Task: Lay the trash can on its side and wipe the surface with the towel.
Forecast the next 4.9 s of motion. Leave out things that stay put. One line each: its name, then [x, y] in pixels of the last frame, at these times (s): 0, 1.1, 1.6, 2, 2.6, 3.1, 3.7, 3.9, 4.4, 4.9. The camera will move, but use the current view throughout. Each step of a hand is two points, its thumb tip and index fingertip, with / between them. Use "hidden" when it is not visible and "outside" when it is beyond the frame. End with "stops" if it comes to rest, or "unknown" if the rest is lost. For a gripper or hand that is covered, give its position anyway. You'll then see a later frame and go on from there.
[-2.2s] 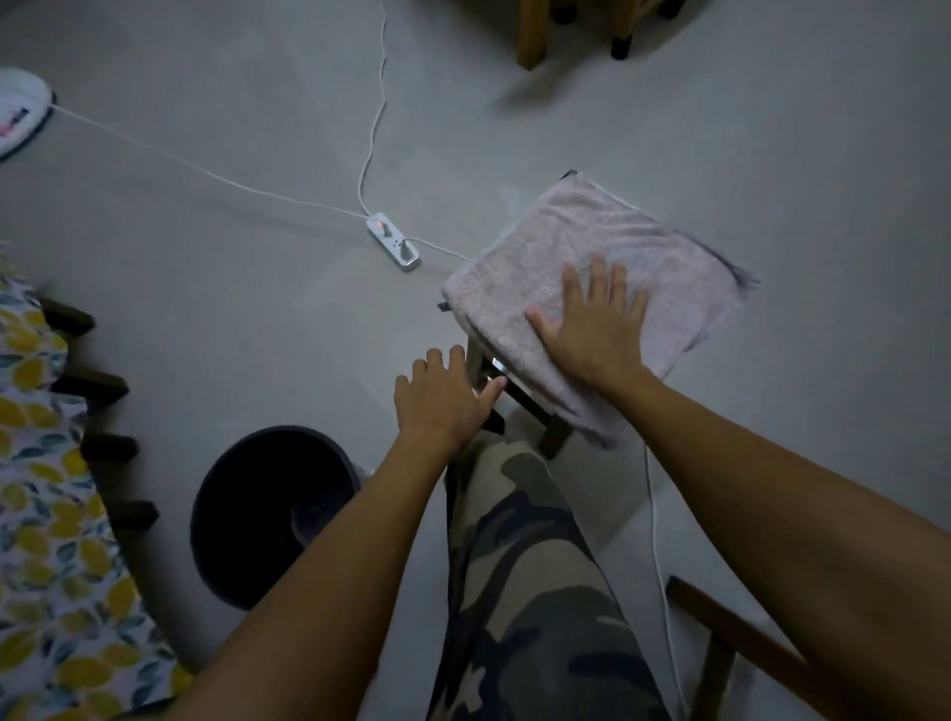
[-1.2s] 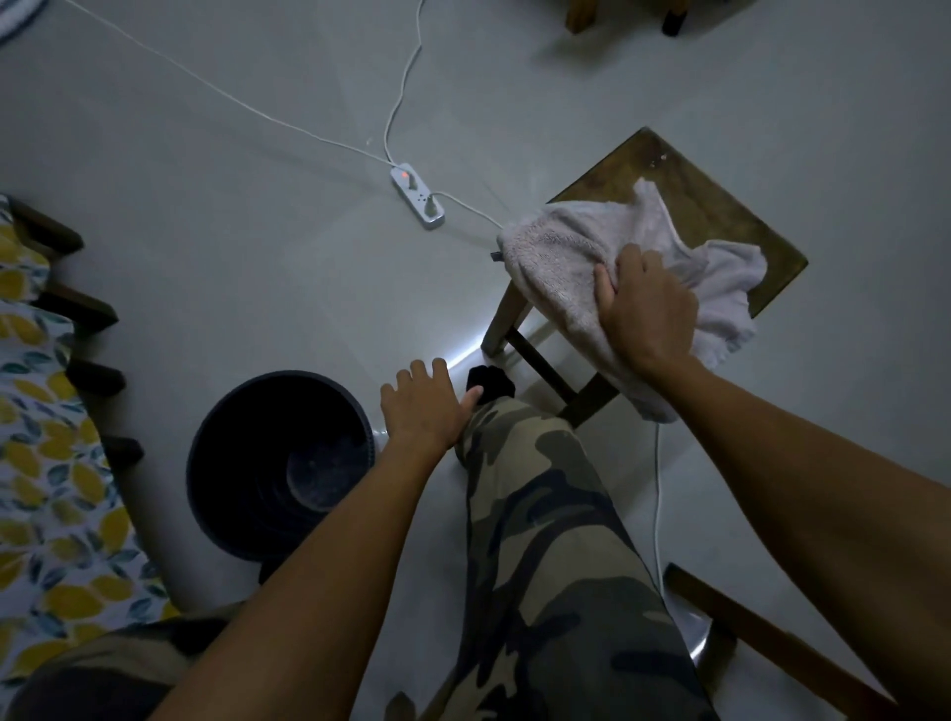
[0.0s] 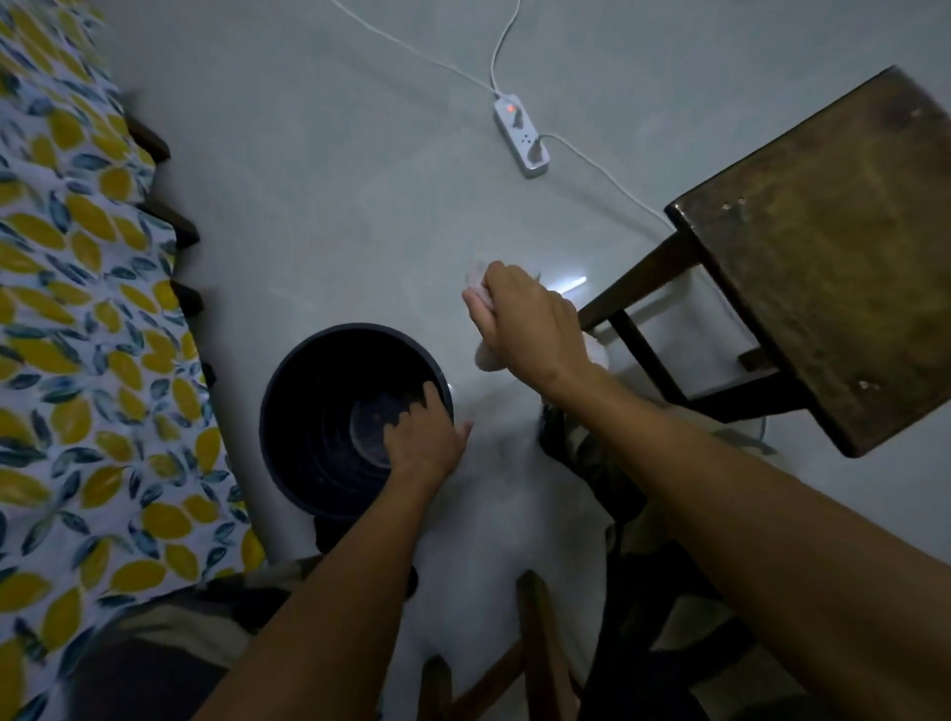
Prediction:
pale pink towel: [513, 327] [434, 365] [405, 310] [361, 331] [385, 359] [402, 365] [415, 358] [394, 387] [441, 408] [452, 345]
black plastic trash can: [357, 424] [412, 401] [395, 364] [380, 378] [395, 380] [394, 375] [392, 374] [395, 379] [387, 385] [382, 328]
left hand: [468, 421]/[427, 387] [355, 414]/[349, 380] [348, 410]/[336, 379] [358, 424]/[306, 358] [377, 422]/[328, 334] [376, 417]/[325, 332] [374, 411]/[324, 324] [378, 424]/[329, 339] [393, 457]/[337, 368] [347, 421]/[332, 363]
right hand: [477, 290]/[494, 295] [433, 346]/[442, 329] [407, 282]/[415, 253] [348, 314]/[371, 303] [352, 386]/[349, 349] [386, 400]/[391, 364] [398, 387]/[406, 354] [353, 365]/[344, 328] [449, 325]/[466, 313] [466, 293]/[468, 283]

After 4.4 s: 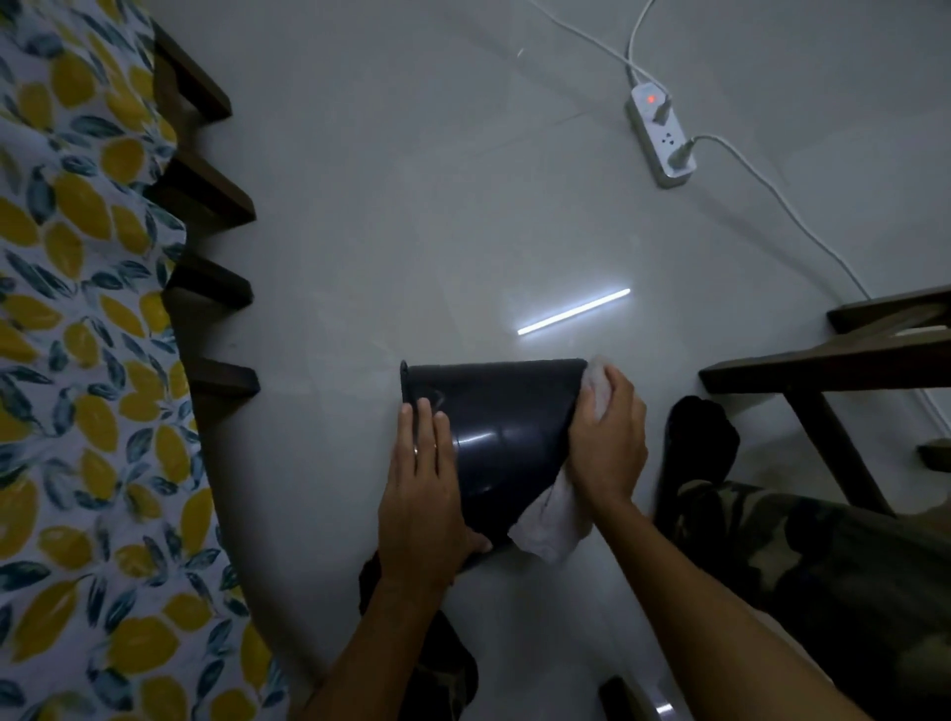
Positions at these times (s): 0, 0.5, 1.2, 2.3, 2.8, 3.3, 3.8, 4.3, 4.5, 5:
pale pink towel: [565, 491] [595, 412] [509, 416] [535, 410] [557, 426] [579, 409] [557, 448] [598, 501] [611, 521] [610, 449]
black plastic trash can: [495, 449] [500, 374] [517, 436] [512, 437] [513, 437] [512, 443] [513, 439] [521, 475] [530, 498] [516, 419]
left hand: [507, 559]/[438, 424] [444, 496]/[436, 419] [517, 512]/[438, 387] [519, 536]/[433, 407] [521, 526]/[436, 407] [526, 541]/[442, 411] [519, 548]/[449, 416] [511, 637]/[463, 543] [521, 546]/[450, 496] [494, 464]/[418, 397]
right hand: [596, 386]/[612, 368] [636, 350]/[630, 333] [482, 448]/[473, 395] [516, 457]/[518, 404] [535, 472]/[546, 422] [575, 396]/[585, 358] [558, 344]/[566, 343] [634, 452]/[630, 436] [651, 493]/[639, 475] [649, 420]/[634, 413]

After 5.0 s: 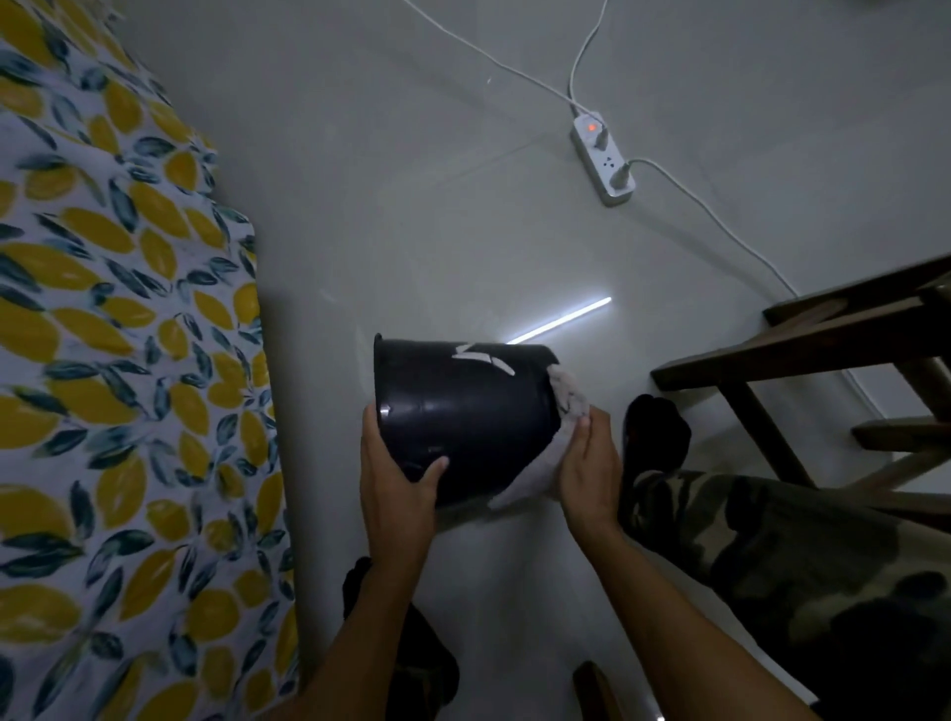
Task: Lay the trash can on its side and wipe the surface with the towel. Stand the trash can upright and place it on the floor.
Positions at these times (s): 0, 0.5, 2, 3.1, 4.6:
pale pink towel: [553, 443] [560, 420] [498, 419] [548, 404] [569, 456]
black plastic trash can: [465, 421] [469, 428] [477, 433] [480, 464] [404, 444]
left hand: [447, 463]/[374, 406] [485, 507]/[394, 426] [487, 485]/[404, 395] [505, 536]/[420, 433] [493, 540]/[495, 492]
right hand: [584, 414]/[573, 410] [587, 422]/[576, 409] [482, 466]/[486, 427] [548, 442]/[544, 394] [596, 442]/[581, 420]

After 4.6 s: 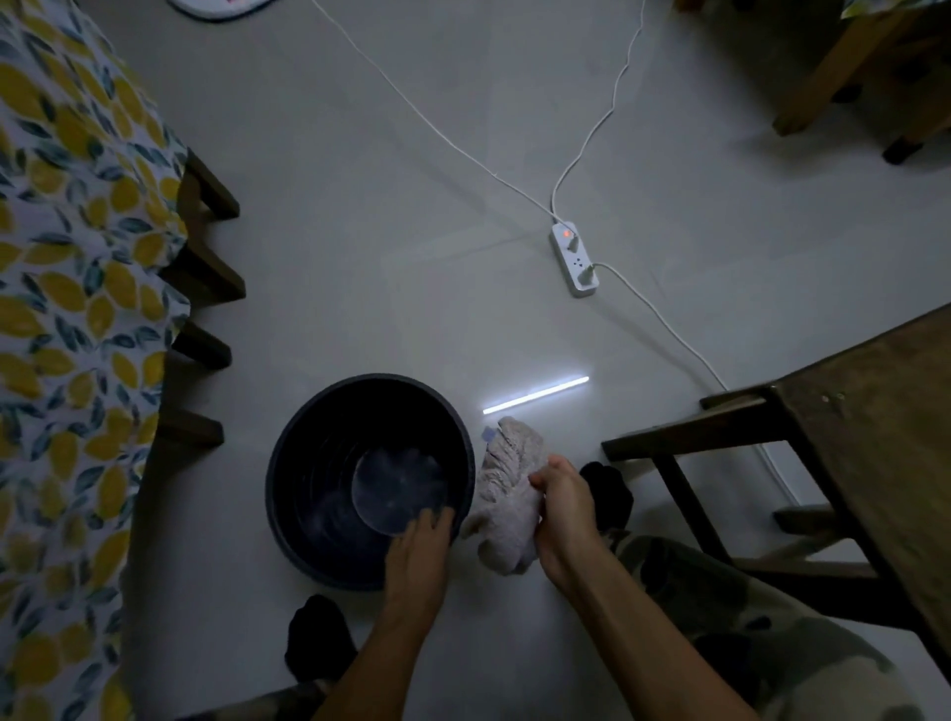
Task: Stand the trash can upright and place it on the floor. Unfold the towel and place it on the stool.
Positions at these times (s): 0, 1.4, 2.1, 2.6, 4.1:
pale pink towel: [508, 495] outside outside hidden outside
black plastic trash can: [371, 482] [382, 417] stops

